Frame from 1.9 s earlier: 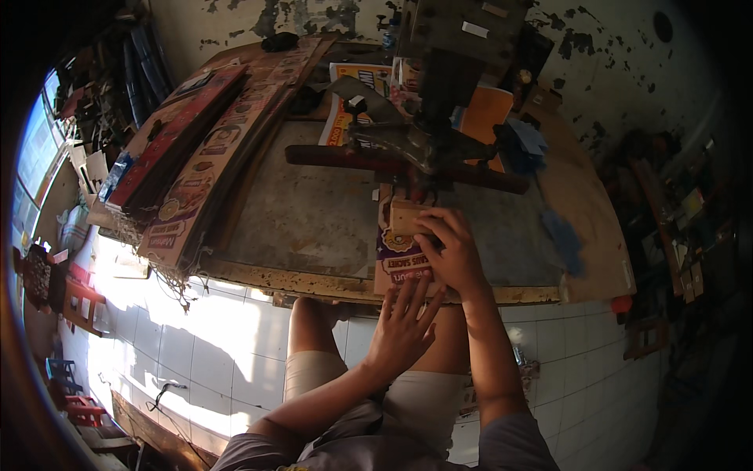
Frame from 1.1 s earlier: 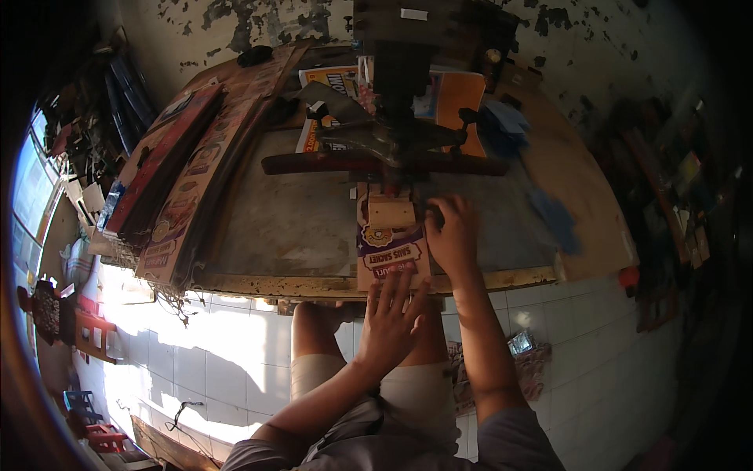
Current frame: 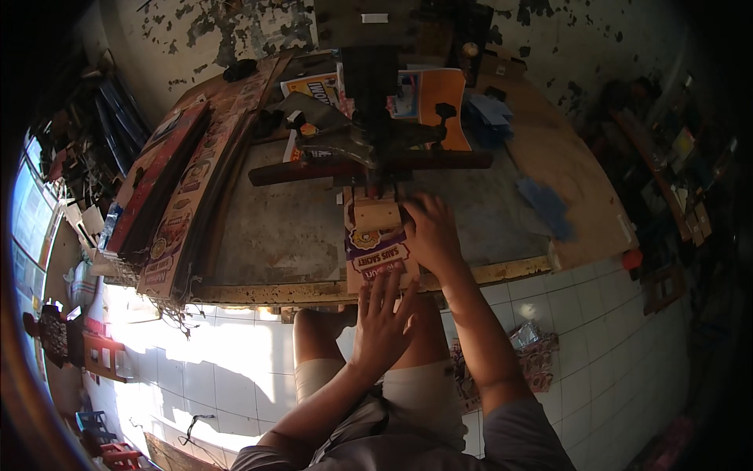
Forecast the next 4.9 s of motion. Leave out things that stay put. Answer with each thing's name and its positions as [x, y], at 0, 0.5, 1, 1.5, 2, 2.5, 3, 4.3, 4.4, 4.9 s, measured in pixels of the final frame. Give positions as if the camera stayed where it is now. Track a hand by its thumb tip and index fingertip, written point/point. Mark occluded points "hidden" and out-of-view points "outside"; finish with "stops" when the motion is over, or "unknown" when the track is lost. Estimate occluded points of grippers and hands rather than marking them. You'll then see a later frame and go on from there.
left hand: [412, 318]/[415, 277] [412, 319]/[415, 277] [411, 319]/[416, 277] [413, 318]/[416, 277] [421, 317]/[420, 275] [426, 318]/[424, 275] [359, 232]/[354, 204] [345, 222]/[353, 192] stops
right hand: [409, 221]/[405, 203] [411, 220]/[408, 201] [410, 221]/[409, 203] [408, 215]/[406, 203] [394, 229]/[392, 212] stops

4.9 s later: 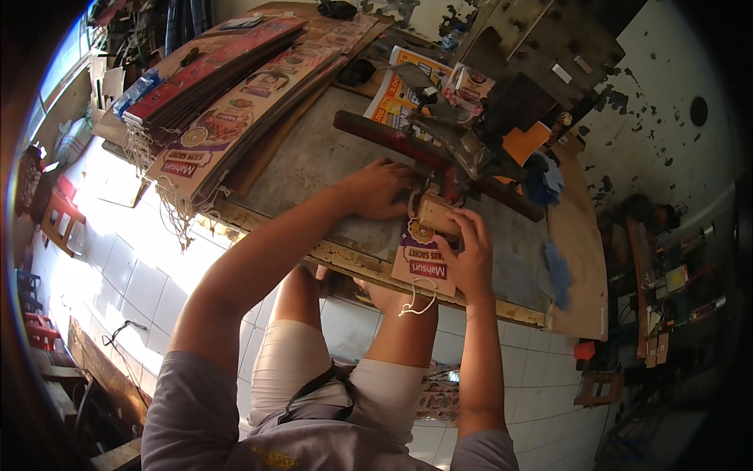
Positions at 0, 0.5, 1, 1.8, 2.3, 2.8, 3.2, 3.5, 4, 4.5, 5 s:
small wooden block: [439, 216] [439, 216] [439, 215] [437, 215] [435, 221] [500, 275] [534, 280] stops
left hand: [403, 209]/[420, 182] [403, 205]/[416, 181] [401, 206]/[418, 179] [398, 196]/[406, 171] [344, 256]/[346, 217] [304, 265]/[295, 238] [305, 262]/[295, 238] stops

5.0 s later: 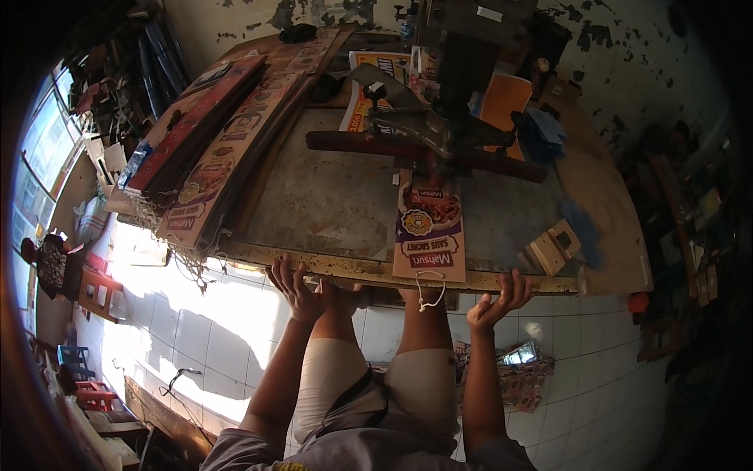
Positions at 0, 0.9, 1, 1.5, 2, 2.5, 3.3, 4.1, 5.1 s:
right hand: [488, 298]/[503, 275] [489, 298]/[503, 275] [488, 299]/[503, 275] [488, 299]/[503, 275] [488, 298]/[503, 275] [489, 297]/[503, 275] [489, 297]/[504, 274] [489, 297]/[504, 275] [426, 275]/[436, 241]

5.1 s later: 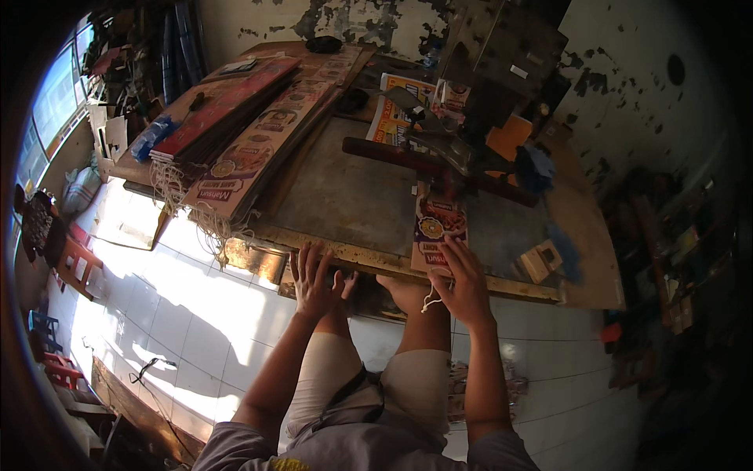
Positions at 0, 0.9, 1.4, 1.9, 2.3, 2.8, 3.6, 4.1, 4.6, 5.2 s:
long printed cardboard hanger strip: [439, 219] [447, 211] [489, 278] [532, 344] [514, 378] [400, 237] [400, 217] stops
right hand: [432, 274]/[443, 246] [460, 287]/[458, 258] [544, 378]/[543, 360] [633, 416]/[648, 406] [632, 418]/[646, 408] [567, 308]/[557, 281] [529, 263]/[545, 247] [524, 262]/[535, 243] stops

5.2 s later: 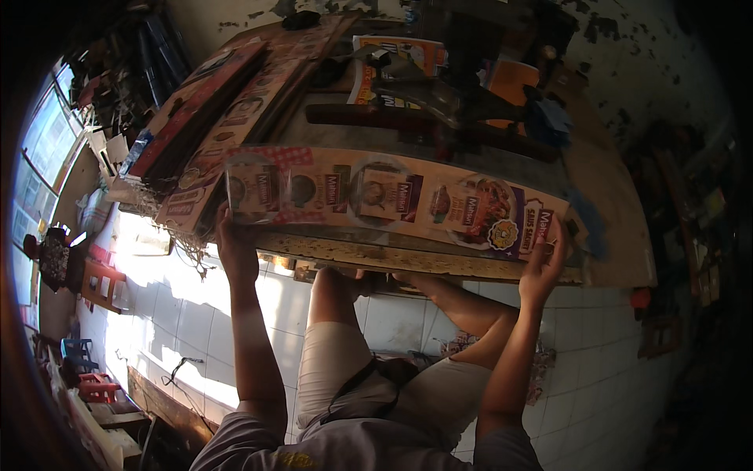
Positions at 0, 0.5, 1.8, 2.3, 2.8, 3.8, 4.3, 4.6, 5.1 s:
long printed cardboard hanger strip: [393, 194] [393, 195] [394, 196] [384, 210] [350, 324] [603, 398] hidden hidden hidden
left hand: [242, 219]/[235, 203] [242, 216]/[241, 200] [253, 221]/[238, 200] [243, 248]/[229, 226] [204, 285]/[213, 262] [294, 274]/[299, 252] [199, 240]/[180, 218] [197, 231]/[186, 210] [165, 201]/[163, 189]
right hand: [542, 239]/[552, 217] [546, 240]/[556, 218] [546, 242]/[561, 222] [536, 236]/[568, 219] [514, 328]/[529, 307] [576, 399]/[586, 397] [559, 355]/[565, 356] [556, 349]/[558, 351] [559, 352]/[554, 352]

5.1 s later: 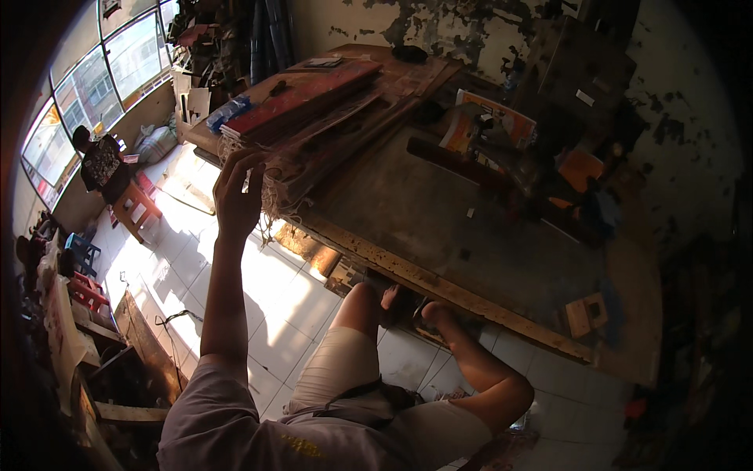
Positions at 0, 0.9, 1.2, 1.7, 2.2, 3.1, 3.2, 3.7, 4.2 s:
long printed cardboard hanger strip: [341, 115] [342, 184] [383, 236] [479, 337] [485, 307] [468, 313] [470, 311] [464, 316] [462, 315]
left hand: [261, 164]/[263, 153] [334, 339]/[349, 311] [384, 416]/[399, 390] [397, 359]/[410, 340] [453, 264]/[460, 241] [452, 285]/[466, 243] [453, 286]/[468, 243] [448, 289]/[465, 248] [448, 291]/[466, 247]
right hand: [547, 425]/[541, 425] [411, 312]/[370, 304] [402, 322]/[404, 294] [491, 437]/[485, 400] [470, 397]/[489, 360] [516, 296]/[529, 277] [515, 278]/[525, 261] [502, 286]/[515, 264] [502, 286]/[515, 264]

